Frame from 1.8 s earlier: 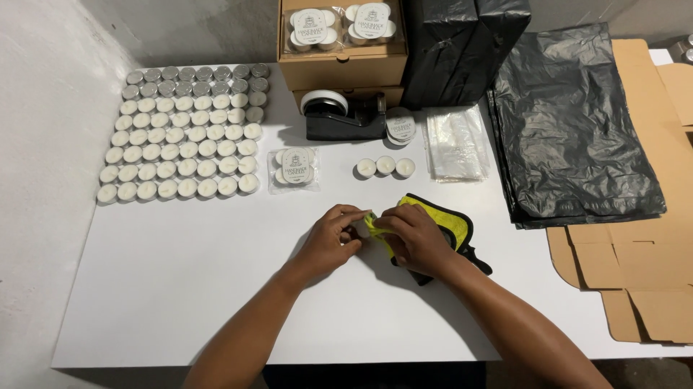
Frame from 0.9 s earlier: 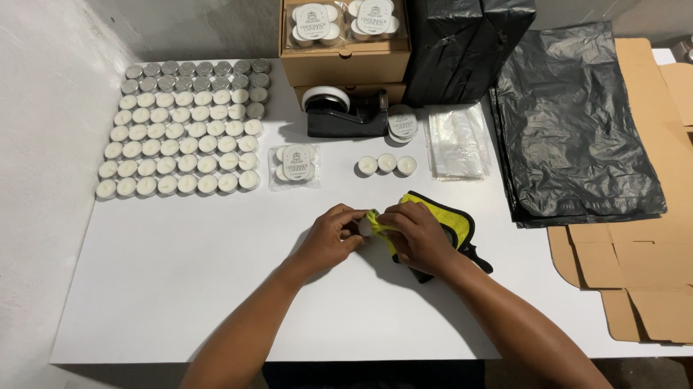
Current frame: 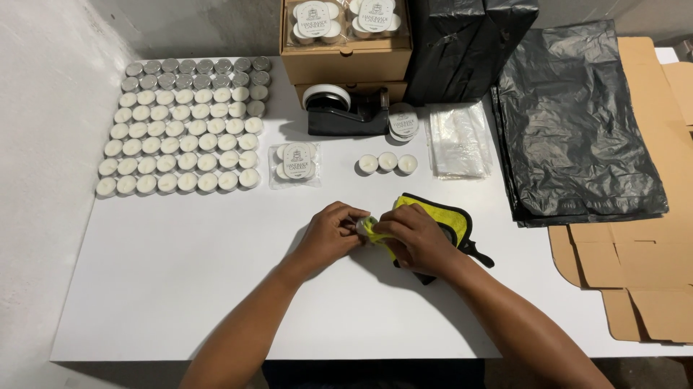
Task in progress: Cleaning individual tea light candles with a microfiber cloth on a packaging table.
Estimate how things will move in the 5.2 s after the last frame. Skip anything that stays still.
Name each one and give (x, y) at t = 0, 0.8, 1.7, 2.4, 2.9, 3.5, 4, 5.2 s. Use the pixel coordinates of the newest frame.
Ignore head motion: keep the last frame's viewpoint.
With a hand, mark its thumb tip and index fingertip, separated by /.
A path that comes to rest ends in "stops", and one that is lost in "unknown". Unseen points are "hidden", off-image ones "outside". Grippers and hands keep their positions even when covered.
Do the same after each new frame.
yellow and black microfiber cloth: (435, 227) (437, 228) (479, 269) stops
white tea light candle: (364, 226) (371, 226) (343, 167) stops
white tea light candle: (388, 161) (388, 161) (388, 161) (388, 161) (388, 161) (388, 161) (388, 161) (392, 179)
white tea light candle: (407, 163) (407, 163) (407, 163) (407, 163) (407, 163) (407, 163) (404, 195) (330, 245)
small clear plastic bag: hidden hidden hidden (460, 169) (418, 226) (354, 235) (348, 231) (342, 226)
left hand: (364, 242)/(371, 216) (374, 241)/(374, 216) (343, 178)/(339, 156) (344, 192)/(339, 165) (352, 195)/(348, 182) (347, 211)/(345, 210) (342, 213)/(340, 208) (357, 254)/(345, 203)
right hand: (383, 237)/(374, 229) (387, 230)/(379, 224) (462, 184)/(461, 170) (477, 183)/(478, 177) (478, 215)/(465, 215) (414, 201)/(407, 176) (408, 203)/(407, 190) (393, 186)/(392, 170)

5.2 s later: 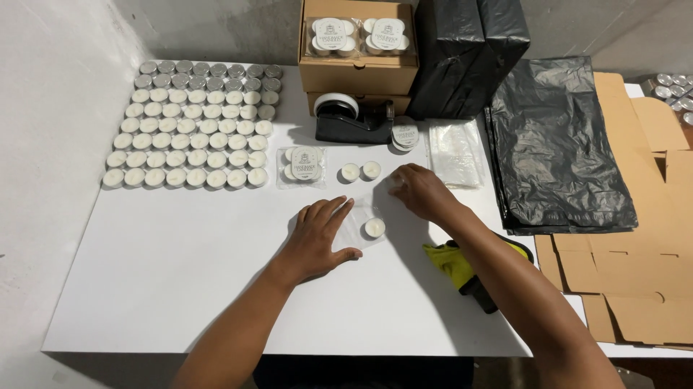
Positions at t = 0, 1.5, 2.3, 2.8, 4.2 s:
white tea light candle: (350, 172) (368, 181) (372, 222) (371, 234) (372, 247)
white tea light candle: (370, 170) (370, 170) (370, 170) (365, 215) hidden
white tea light candle: (395, 184) (347, 247) stops
white tea light candle: (375, 227) (375, 227) (375, 227) (360, 235) hidden
small clear plastic bag: (357, 227) (357, 227) (357, 221) (366, 226) (372, 234)
left hand: (361, 252)/(351, 204) (344, 246)/(335, 200) (364, 248)/(353, 203) (371, 249)/(367, 207) (392, 254)/(362, 216)
right hand: (395, 191)/(394, 177) (378, 193)/(373, 185) (388, 197)/(381, 191) (397, 185)/(387, 189) (407, 133)/(415, 130)

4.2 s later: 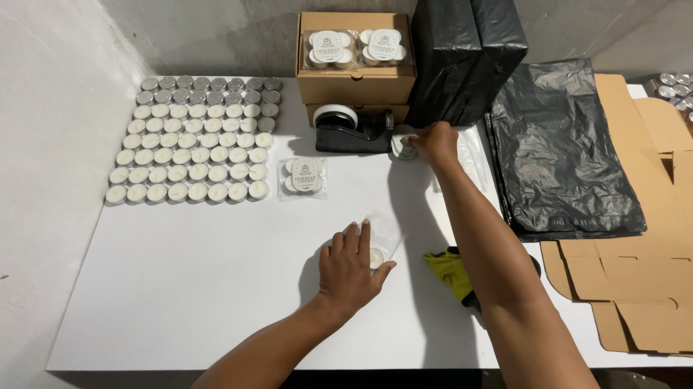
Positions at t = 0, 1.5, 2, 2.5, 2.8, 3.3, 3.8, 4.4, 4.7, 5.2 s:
white tea light candle: hidden (362, 272) (362, 272) (362, 272) (362, 272) (362, 272) (365, 276) (376, 275) (376, 275) hidden
small clear plastic bag: (375, 244) (368, 250) (368, 250) (368, 250) (369, 254) (368, 254) (369, 253) (370, 255) (366, 255) (381, 204)
round printed label: (404, 140) (415, 139) (398, 205) (380, 233) (383, 239) (370, 249) (368, 250) (369, 262) (367, 260) hidden
left hand: (395, 264)/(364, 225) (385, 274)/(357, 225) (374, 284)/(343, 233) (364, 282)/(340, 240) (365, 281)/(342, 240) (365, 281)/(342, 240) (369, 262)/(356, 224) (365, 240)/(345, 226) (349, 223)/(343, 224) (360, 199)/(357, 198)
right hand: (408, 140)/(416, 136) (421, 140)/(422, 123) (410, 198)/(412, 190) (398, 223)/(395, 215) (401, 223)/(398, 220) (396, 234)/(393, 233) (393, 210)/(391, 228) (394, 229)/(399, 231) (393, 232)/(396, 235) (412, 196)/(412, 192)

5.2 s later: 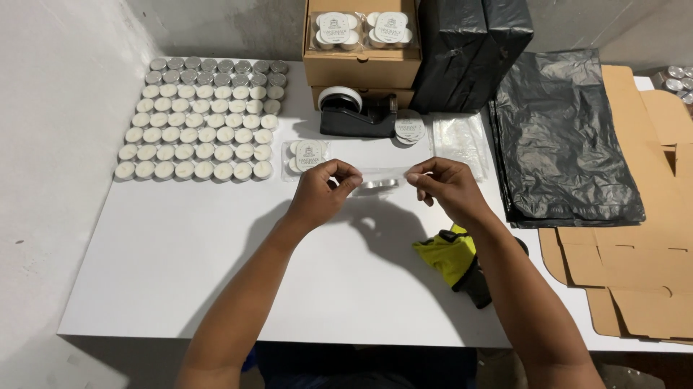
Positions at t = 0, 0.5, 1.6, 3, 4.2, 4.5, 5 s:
small clear plastic bag: (380, 183) (381, 194) (369, 209) (366, 210) (369, 207) stops
left hand: (360, 179)/(357, 179) (354, 193)/(357, 190) (356, 222)/(360, 218) (351, 222)/(359, 220) (354, 219)/(354, 216) (355, 220)/(357, 217) (362, 213)/(360, 199)
right hand: (411, 178)/(411, 175) (407, 187)/(408, 189) (396, 108)/(392, 97) (401, 105)/(403, 107) (377, 204)/(372, 188) (379, 202)/(384, 179) (391, 228)/(377, 199)

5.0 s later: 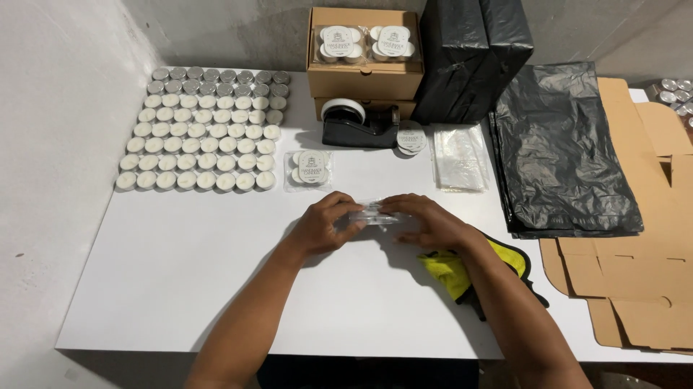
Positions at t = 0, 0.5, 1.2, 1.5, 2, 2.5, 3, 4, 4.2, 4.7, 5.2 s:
yellow and black microfiber cloth: (463, 272) (463, 272) (463, 272) (463, 272) (463, 285) (468, 265) (455, 246) (446, 258) stops
small clear plastic bag: (374, 216) (377, 203) (350, 191) (312, 161) stops
round printed label: hidden hidden (350, 189) (312, 158) stops
white tea light candle: (265, 180) (265, 180) (265, 180) (270, 186) (278, 195) (286, 204) (339, 224) (390, 228) stops
left hand: (365, 224)/(363, 210) (363, 198)/(358, 192) (333, 178)/(333, 182) (294, 150)/(294, 154) (279, 151)/(278, 150) (292, 217)/(290, 207) (341, 233)/(341, 213) (391, 237)/(389, 219) (390, 238)/(389, 219) (387, 238)/(386, 221) (385, 241)/(386, 224)
right hand: (394, 240)/(380, 210) (400, 206)/(398, 197) (403, 207)/(396, 196) (403, 209)/(396, 200) (429, 275)/(430, 262) (428, 257)/(434, 246) (408, 241)/(409, 235) (403, 228)/(403, 223) (401, 237)/(401, 229) (401, 230)/(399, 223) (400, 231)/(400, 227)

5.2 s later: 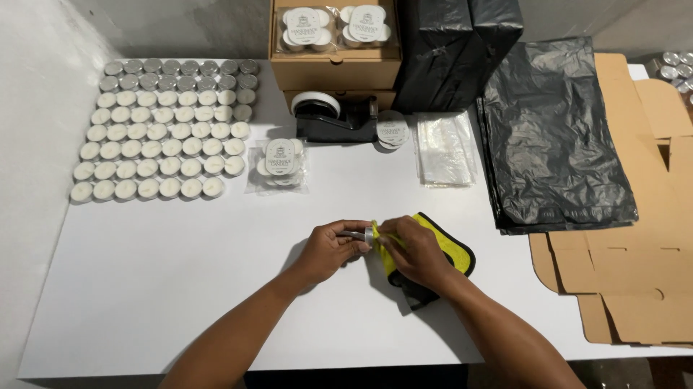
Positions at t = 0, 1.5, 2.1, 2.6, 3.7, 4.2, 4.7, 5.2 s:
right hand: (382, 236)/(383, 232) (380, 249)/(379, 246) (377, 243)/(377, 241) (382, 234)/(383, 232) (380, 241)/(377, 240) (380, 232)/(378, 227) (382, 243)/(380, 240) (379, 242)/(374, 238)

